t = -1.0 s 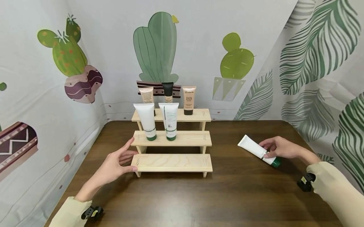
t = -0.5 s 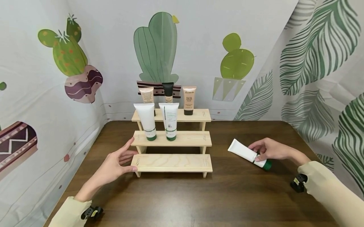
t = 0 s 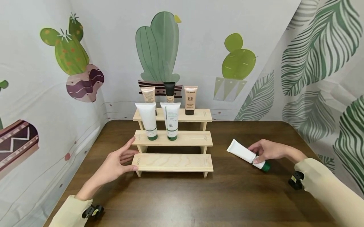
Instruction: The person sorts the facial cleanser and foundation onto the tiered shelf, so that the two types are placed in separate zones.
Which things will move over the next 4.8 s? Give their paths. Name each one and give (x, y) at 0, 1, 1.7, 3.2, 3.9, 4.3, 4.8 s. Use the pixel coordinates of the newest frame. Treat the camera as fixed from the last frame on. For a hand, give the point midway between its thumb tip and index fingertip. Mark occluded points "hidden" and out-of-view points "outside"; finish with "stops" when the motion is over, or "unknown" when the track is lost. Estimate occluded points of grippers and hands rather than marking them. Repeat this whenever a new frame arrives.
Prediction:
white facial cleanser tube with green cap: (248, 156) (247, 157) (243, 149) (227, 129) (203, 122) (195, 122) (193, 121)
right hand: (251, 157) (251, 162) (247, 155) (226, 136) (202, 129) (194, 130) (193, 129)

